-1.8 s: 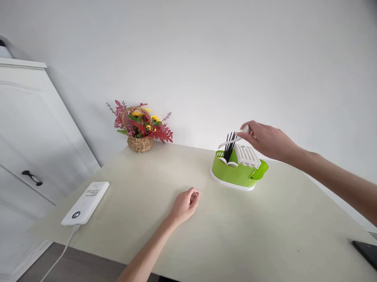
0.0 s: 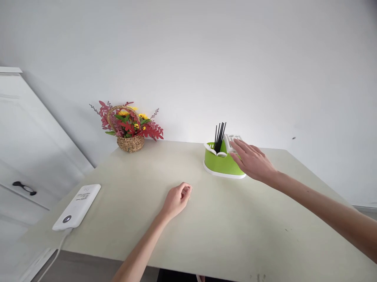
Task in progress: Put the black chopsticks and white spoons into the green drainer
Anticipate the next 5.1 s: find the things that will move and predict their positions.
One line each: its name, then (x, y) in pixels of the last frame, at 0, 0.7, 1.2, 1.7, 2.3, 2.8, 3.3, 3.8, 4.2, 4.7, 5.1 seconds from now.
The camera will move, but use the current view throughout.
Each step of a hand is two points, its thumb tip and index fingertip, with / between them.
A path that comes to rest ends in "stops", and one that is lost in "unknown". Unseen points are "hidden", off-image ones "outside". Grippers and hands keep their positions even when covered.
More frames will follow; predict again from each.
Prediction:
green drainer basket: (226, 161) (255, 154) (265, 155) (268, 155) stops
bunch of black chopsticks: (219, 138) (249, 133) (259, 134) stops
bunch of white spoons: (217, 153) (253, 147) (262, 148) stops
single white spoon: (207, 146) (241, 142) (250, 143) stops
left hand: (192, 189)/(192, 193) (192, 188)/(192, 193) (191, 189)/(191, 194) (179, 211)/(179, 212) stops
right hand: (233, 154)/(230, 143) (270, 146)/(265, 138) (277, 156)/(277, 143) (261, 209)/(260, 194) (259, 217)/(260, 201) (259, 219)/(259, 203) (259, 219)/(259, 203) (261, 223)/(260, 205) (264, 223)/(262, 205) (264, 222)/(262, 205) (267, 204)/(270, 190)

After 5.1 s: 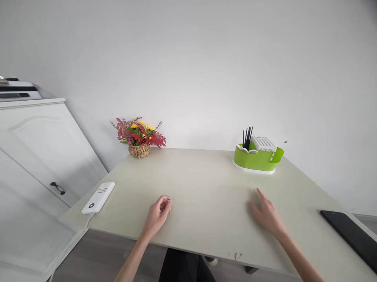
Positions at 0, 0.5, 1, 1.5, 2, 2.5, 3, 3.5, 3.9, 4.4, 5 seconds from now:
green drainer basket: (257, 158) (257, 161) (256, 163) (228, 175) (215, 183) stops
bunch of black chopsticks: (247, 139) (247, 141) (246, 143) (217, 152) (202, 161) (202, 159) (197, 157) (159, 175) (146, 193) (146, 198) (142, 199)
bunch of white spoons: (247, 150) (247, 153) (242, 155) (211, 166) (192, 175) stops
single white spoon: (239, 146) (238, 149) (235, 150) (204, 161) (187, 170) stops
left hand: (172, 202)/(172, 203) (172, 204)/(174, 206) (172, 203)/(174, 207) (172, 203)/(173, 205) (168, 183)/(169, 186) (211, 149)/(204, 153) (198, 138)/(199, 145) (157, 151)/(157, 151) (158, 173)/(158, 174) (156, 179)/(156, 177) (168, 166)/(169, 164)
right hand: (253, 201)/(258, 189) (266, 171)/(278, 161) (261, 180)/(266, 168) (239, 197)/(237, 181) (251, 219)/(253, 198) (252, 218)/(252, 204) (253, 216)/(251, 206) (253, 220)/(252, 211) stops

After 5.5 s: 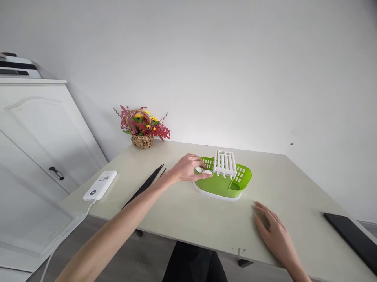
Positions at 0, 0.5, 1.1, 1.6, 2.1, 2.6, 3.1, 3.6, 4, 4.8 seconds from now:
green drainer basket: (221, 179) (221, 179) (221, 179) (221, 179) (221, 179) (221, 179) (221, 179) (221, 179) (217, 166) (175, 151)
bunch of white spoons: (203, 170) (210, 170) (207, 157) (200, 144) (182, 164) (168, 181) (170, 187) stops
left hand: (211, 177)/(206, 171) (216, 176)/(210, 171) (213, 149)/(204, 153) (198, 123)/(194, 135) unknown

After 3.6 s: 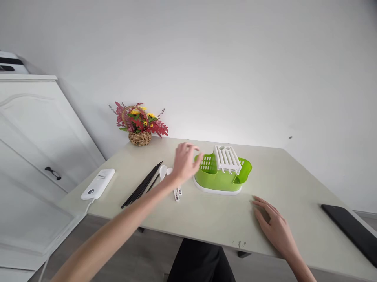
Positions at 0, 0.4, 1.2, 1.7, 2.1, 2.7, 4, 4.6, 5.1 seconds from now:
green drainer basket: (221, 173) (216, 162) (173, 147) stops
left hand: (203, 155)/(199, 153) (228, 154)/(228, 147) (179, 146)/(180, 137) (201, 215)/(204, 221) (200, 212)/(203, 218) (201, 211)/(203, 217) (198, 210)/(201, 214) (199, 210)/(201, 215) (183, 203)/(186, 204)

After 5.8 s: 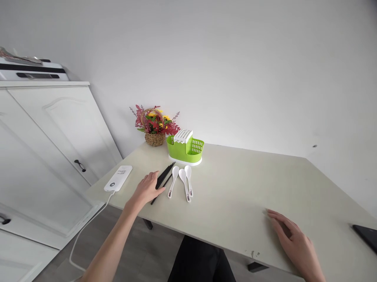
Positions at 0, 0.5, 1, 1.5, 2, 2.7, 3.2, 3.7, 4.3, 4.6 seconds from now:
bunch of black chopsticks: (161, 180) (161, 181) (160, 180) (161, 178) (156, 177) (191, 176) (212, 189) (213, 192) (217, 194) (212, 199)
left hand: (163, 187)/(160, 174) (159, 185)/(159, 176) (161, 184)/(161, 177) (160, 182)/(161, 176) (155, 179)/(157, 175) (187, 181)/(189, 179) (206, 208)/(215, 188) (209, 207)/(215, 193) (214, 204)/(217, 195) (198, 191)/(192, 181)

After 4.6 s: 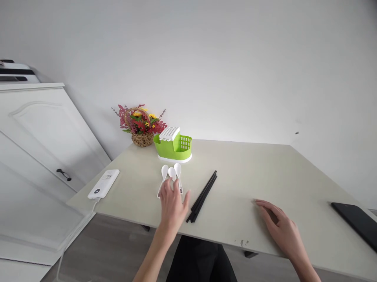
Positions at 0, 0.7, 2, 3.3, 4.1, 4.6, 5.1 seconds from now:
green drainer basket: (173, 146) (173, 146) (173, 146) (173, 146) (175, 145) (179, 146) (225, 150)
bunch of white spoons: (171, 175) (170, 175) (216, 176) (232, 191) (228, 195) stops
left hand: (187, 190)/(180, 181) (172, 188)/(165, 180) (210, 187)/(206, 189) (230, 198)/(226, 193) (188, 140)/(181, 130) (187, 140)/(182, 133) (247, 147)/(238, 138)

